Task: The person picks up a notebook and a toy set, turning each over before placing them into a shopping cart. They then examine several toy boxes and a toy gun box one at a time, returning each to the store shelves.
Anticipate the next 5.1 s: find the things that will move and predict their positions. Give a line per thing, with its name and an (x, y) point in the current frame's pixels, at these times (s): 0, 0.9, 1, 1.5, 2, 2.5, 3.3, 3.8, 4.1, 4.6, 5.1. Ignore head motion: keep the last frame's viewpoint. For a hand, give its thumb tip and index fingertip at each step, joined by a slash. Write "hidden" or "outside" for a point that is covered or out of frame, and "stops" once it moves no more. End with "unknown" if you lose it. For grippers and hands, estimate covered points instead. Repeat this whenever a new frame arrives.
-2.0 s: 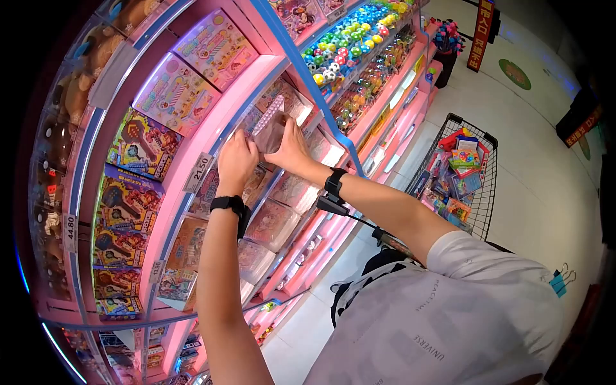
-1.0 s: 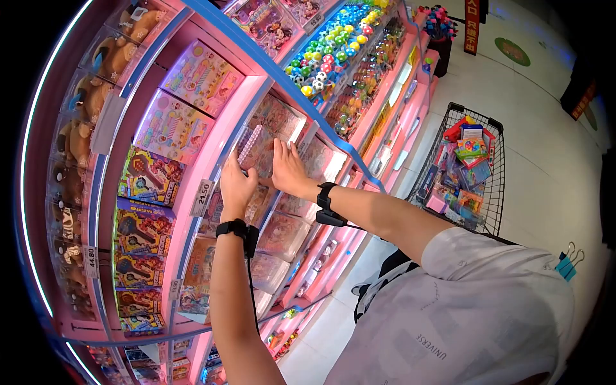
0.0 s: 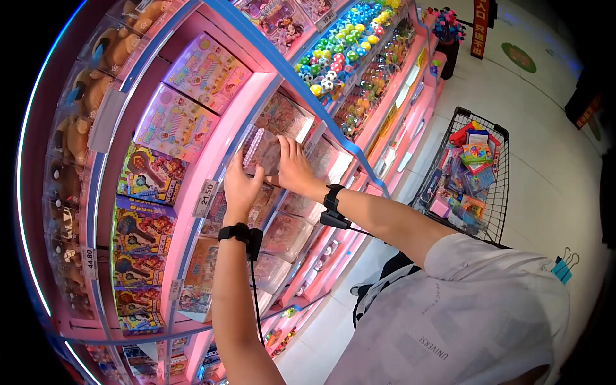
pink spiral notebook: (262, 153) (266, 153) (266, 153) (273, 146) (288, 138) (277, 150) (271, 156) (268, 156) (276, 158) (263, 156) (263, 156)
left hand: (258, 165)/(242, 146) (261, 169)/(255, 144) (263, 168)/(256, 143) (253, 199)/(245, 178) (281, 217)/(274, 199) (284, 227)/(278, 209) (261, 154)/(243, 144) (262, 160)/(241, 142) (280, 171)/(271, 143) (352, 256)/(342, 243) (340, 293)/(321, 271)
right hand: (270, 176)/(282, 134) (283, 173)/(284, 140) (281, 175)/(284, 140) (264, 175)/(287, 132) (264, 170)/(283, 135) (266, 178)/(276, 141) (286, 174)/(285, 153) (316, 192)/(314, 185) (353, 216)/(351, 210) (368, 234)/(366, 228) (382, 239)/(387, 220)

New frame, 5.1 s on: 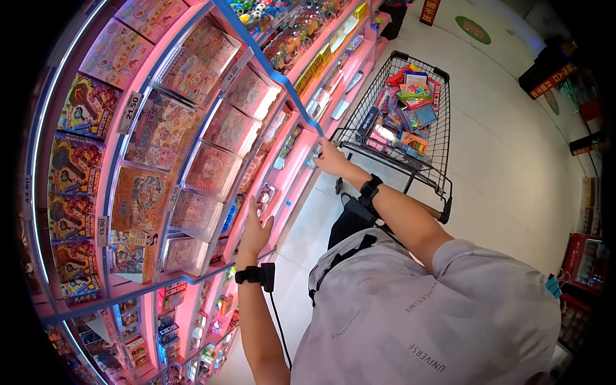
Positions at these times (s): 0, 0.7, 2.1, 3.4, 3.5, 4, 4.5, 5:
black wire shopping cart: (404, 117) (401, 128) (427, 181) (407, 195) (407, 193) (401, 204) (400, 206) (402, 200)
small pink and purple carton: (383, 136) (383, 136) (383, 136) (383, 136) (383, 136) (388, 209) (407, 186) (428, 206)
orange and green toy box with colour wheel: (414, 93) (414, 93) (414, 93) (414, 93) (414, 93) (414, 93) (414, 93) (430, 165)
left hand: (272, 218)/(249, 195) (331, 277)/(318, 251) (400, 294)/(411, 274) (393, 213)/(401, 198) (391, 213)/(403, 199) (379, 220)/(395, 211) (403, 185)/(404, 174) (442, 174)/(444, 159)
right hand: (313, 159)/(318, 141) (400, 223)/(412, 198) (437, 295)/(434, 274) (441, 246)/(446, 244) stops

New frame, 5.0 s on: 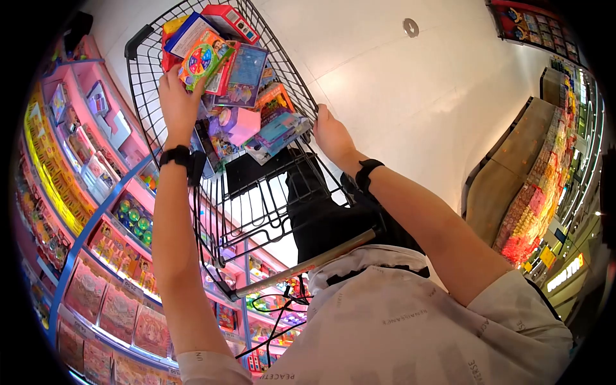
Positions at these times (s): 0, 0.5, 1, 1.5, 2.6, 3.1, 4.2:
orange and green toy box with colour wheel: (205, 61) (215, 81) (234, 143) stops
green and red toy box: (221, 71) (221, 71) (212, 64) (213, 116) (220, 166) stops
purple toy box with yellow dial: (244, 75) (244, 75) (244, 75) (244, 75) (197, 126) (195, 132) (262, 78)
left hand: (202, 77)/(180, 65) (221, 106)/(204, 88) (232, 86)/(205, 65) (219, 135)/(206, 102) (185, 150)/(178, 154) (170, 157)/(157, 154) (197, 110)/(184, 104)

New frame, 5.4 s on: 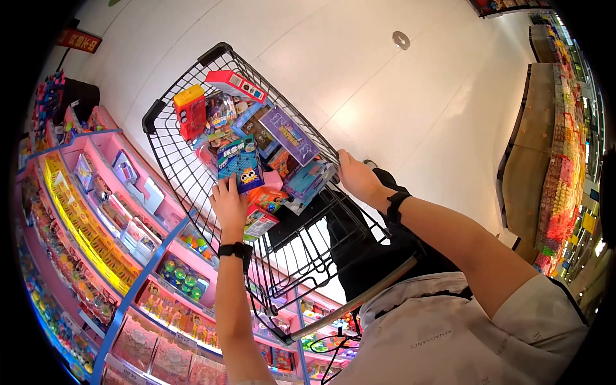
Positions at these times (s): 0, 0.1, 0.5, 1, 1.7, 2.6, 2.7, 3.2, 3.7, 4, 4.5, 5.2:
black wire shopping cart: (258, 164) (258, 165) (260, 164) (260, 179) (264, 182) (266, 178) (264, 177) (267, 180) (268, 178) (264, 178) (260, 167) (262, 167)
dark blue toy box: (239, 164) (241, 176) (251, 175) (223, 157) (199, 153) stops
clear box with teal toy gun: (308, 181) (308, 181) (308, 181) (308, 181) (311, 180) (255, 182) (250, 187) (239, 202) (225, 191) (234, 191) (231, 168) (231, 168)
left hand: (239, 195)/(233, 175) (242, 204)/(234, 184) (258, 191)/(249, 161) (229, 181)/(217, 164) (299, 191)/(285, 174) (241, 201)/(230, 190) (231, 202)/(221, 193) (220, 222)/(211, 219) (220, 217)/(216, 212) (226, 230)/(222, 221) (294, 195)/(283, 192) (290, 193)/(277, 194)

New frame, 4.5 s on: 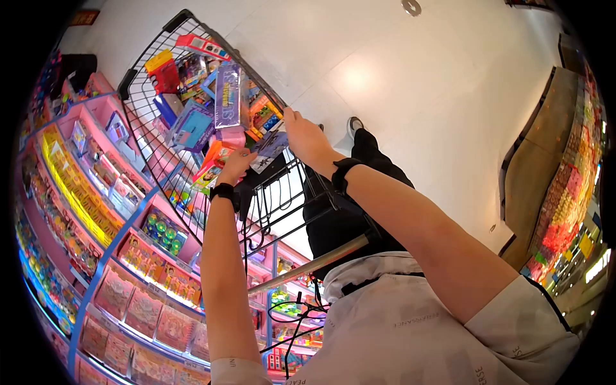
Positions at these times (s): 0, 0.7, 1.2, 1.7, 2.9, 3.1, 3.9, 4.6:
black wire shopping cart: (217, 125) (218, 125) (211, 123) (215, 129) (208, 144) (208, 144) (228, 159) (281, 200)
purple toy box with yellow dial: (229, 95) (229, 95) (233, 95) (243, 126) (281, 262) (269, 321) (344, 333) (372, 344)
left hand: (254, 153)/(247, 150) (254, 151)/(243, 151) (251, 121)/(220, 109) (217, 142)/(231, 138) (269, 319)/(287, 276) (313, 351)/(292, 332) (371, 338)/(364, 321) (393, 347)/(384, 331)
right hand: (295, 131)/(290, 115) (292, 132)/(290, 119) (294, 136)/(290, 119) (294, 134)/(290, 120) (299, 227)/(254, 217) (309, 309)/(259, 297) (323, 251)/(302, 252) (348, 281)/(333, 284)

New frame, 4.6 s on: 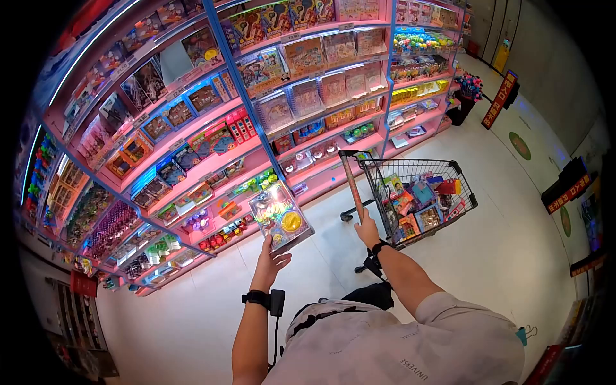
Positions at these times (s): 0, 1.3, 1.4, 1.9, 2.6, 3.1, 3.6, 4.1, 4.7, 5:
black wire shopping cart: (414, 200) (367, 231) (365, 231) (345, 233) (329, 228) (332, 202) (333, 187) (328, 181) stops
purple toy box with yellow dial: (281, 217) (279, 298) (278, 303) (205, 305) (155, 266) (169, 200) (133, 180) (86, 180) (84, 184) (114, 186)
left hand: (268, 237)/(279, 240) (270, 314)/(284, 315) (269, 318)/(284, 320) (202, 319)/(214, 319) (158, 284)/(172, 285) (168, 223)/(181, 223) (137, 203)/(149, 202) (94, 200)/(104, 197) (89, 199)/(96, 197) (116, 202)/(127, 201)
right hand: (356, 224)/(364, 209) (321, 295)/(319, 275) (321, 301)/(321, 282) (291, 291)/(298, 275) (261, 272)/(271, 255) (269, 244)/(276, 228) (257, 202)/(269, 194) (105, 164)/(113, 162) (92, 174)/(99, 160) (121, 180)/(132, 167)

